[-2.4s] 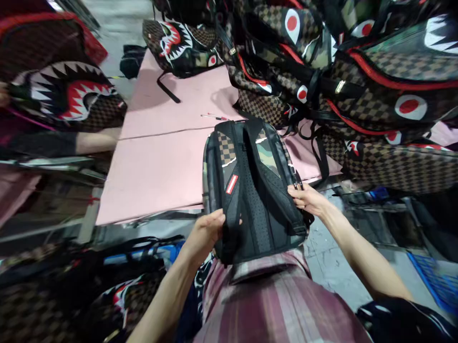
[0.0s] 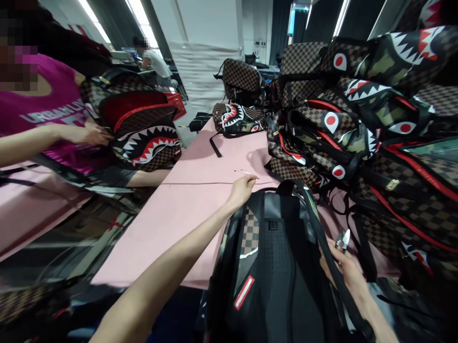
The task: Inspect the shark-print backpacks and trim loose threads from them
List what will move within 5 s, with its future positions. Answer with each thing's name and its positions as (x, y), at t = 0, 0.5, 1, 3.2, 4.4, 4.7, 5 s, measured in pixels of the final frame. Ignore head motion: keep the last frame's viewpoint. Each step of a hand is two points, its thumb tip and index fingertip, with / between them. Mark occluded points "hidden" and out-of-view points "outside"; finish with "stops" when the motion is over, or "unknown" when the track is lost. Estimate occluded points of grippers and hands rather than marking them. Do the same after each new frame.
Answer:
checkered camo backpack with black back panel: (273, 278) (279, 258) (280, 259) (266, 264) (270, 245) stops
small black thread snips: (330, 267) (334, 227) (347, 236) hidden (275, 184) stops
left hand: (257, 182)/(260, 181) (300, 177)/(300, 180) (302, 180)/(298, 185) (215, 197)/(223, 202) (265, 184)/(266, 188) stops

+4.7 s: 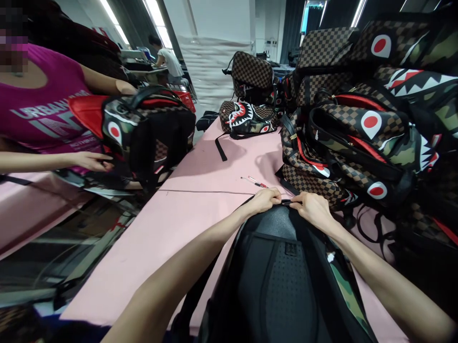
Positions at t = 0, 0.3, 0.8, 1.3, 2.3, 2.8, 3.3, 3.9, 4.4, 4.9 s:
left hand: (280, 201)/(280, 204) (279, 201)/(280, 204) (279, 202)/(280, 204) (275, 186)/(276, 194) (276, 203)/(275, 207) (278, 203)/(273, 206) (278, 204)/(274, 207) (273, 204)/(270, 206) (272, 204)/(269, 206) (257, 191)/(254, 207)

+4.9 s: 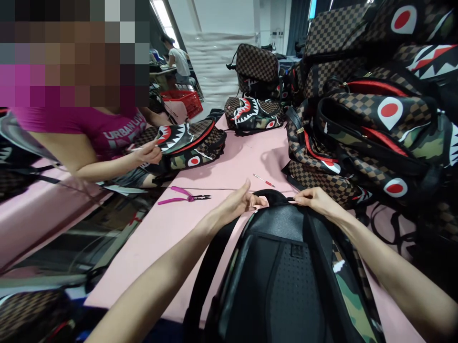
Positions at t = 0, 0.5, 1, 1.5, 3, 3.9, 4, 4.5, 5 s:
checkered camo backpack with black back panel: (292, 292) (285, 294) (279, 293) (283, 290) (275, 312) outside outside hidden outside
small black thread snips: (293, 199) (276, 210) (260, 213) hidden (269, 189) (297, 283) (305, 278) outside outside
left hand: (262, 188)/(258, 205) (253, 216)/(258, 216) (248, 211)/(249, 218) (248, 212)/(248, 219) (227, 223)/(236, 222) outside/(249, 314) outside outside outside
right hand: (294, 199)/(293, 203) (278, 212)/(276, 208) (261, 214)/(263, 213) (261, 214)/(259, 216) (260, 201)/(261, 203) (277, 266)/(291, 283) (285, 251)/(297, 281) outside outside

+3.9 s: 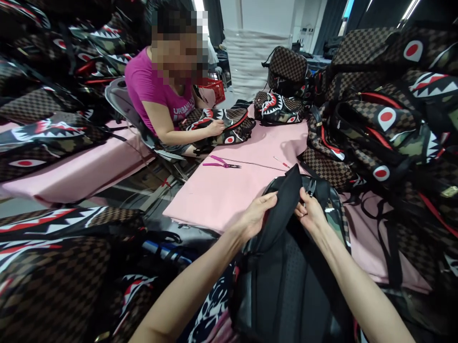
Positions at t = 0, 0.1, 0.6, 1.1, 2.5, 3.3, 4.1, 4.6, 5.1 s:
checkered camo backpack with black back panel: (292, 265) (294, 268) (301, 291) (300, 295) (298, 270) (294, 283) (299, 271) (296, 268) (294, 270)
small black thread snips: (308, 196) (311, 199) (311, 241) (308, 238) (327, 283) (322, 279) (342, 231) (340, 228) (297, 259)
left hand: (282, 202)/(284, 201) (285, 214)/(283, 213) (288, 238)/(282, 236) (277, 254)/(270, 253) (282, 322)/(274, 308) (283, 313)/(273, 298) (319, 243)/(323, 239) (294, 226)/(300, 217) (293, 212)/(291, 205)
right hand: (299, 185)/(303, 200) (302, 184)/(307, 202) (296, 238)/(299, 249) (295, 240)/(294, 247) (317, 284)/(327, 292) (316, 278)/(310, 273) (339, 231)/(337, 227) (342, 230)/(338, 226) (285, 257)/(280, 262)

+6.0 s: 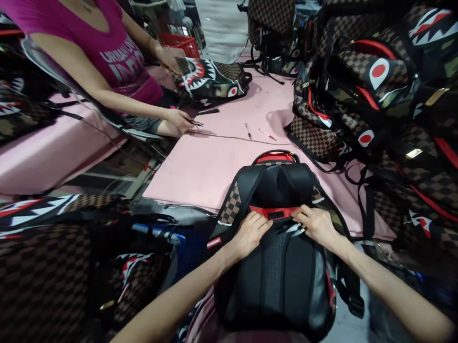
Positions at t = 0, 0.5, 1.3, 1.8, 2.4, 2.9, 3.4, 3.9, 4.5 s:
checkered camo backpack with black back panel: (276, 248) (279, 246) (277, 243) (277, 245) (277, 246) (277, 245) (277, 244) (280, 242) (281, 239)
small black thread snips: (296, 229) (296, 223) (282, 212) (282, 211) (282, 208) (281, 206) (294, 214) (297, 212) hidden
left hand: (263, 226)/(274, 222) (265, 227)/(275, 221) (265, 225)/(274, 220) (271, 210)/(275, 207) (267, 201)/(267, 203) (266, 200)/(268, 205) (273, 198)/(275, 201) (288, 197)/(287, 202) (278, 195)/(280, 187)
right hand: (303, 217)/(293, 215) (298, 219)/(289, 211) (279, 206)/(280, 208) (285, 196)/(285, 198) (281, 205)/(283, 206) (281, 202)/(282, 205) (300, 209)/(294, 212) (301, 206)/(295, 210) (295, 190)/(295, 188)

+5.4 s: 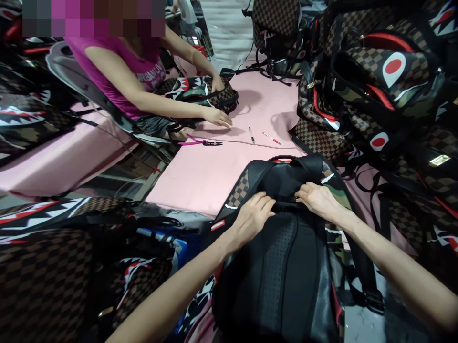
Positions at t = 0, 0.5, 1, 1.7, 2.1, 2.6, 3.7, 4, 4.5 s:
small black thread snips: hidden hidden (301, 216) (318, 279) (319, 275) (342, 272) outside outside (377, 340)
left hand: (272, 211)/(277, 204) (260, 222)/(274, 214) (237, 188)/(249, 183) (223, 237)/(233, 228) (226, 232)/(226, 217) (228, 230)/(231, 223) (222, 290)/(224, 267) (238, 268)/(236, 254) (238, 302)/(243, 303)
right hand: (297, 200)/(299, 200) (285, 195)/(288, 197) (296, 217)/(296, 209) (297, 277)/(295, 263) (302, 275)/(300, 262) (322, 268)/(319, 255) (374, 331)/(365, 320) (360, 337)/(349, 329) (363, 325)/(353, 309)

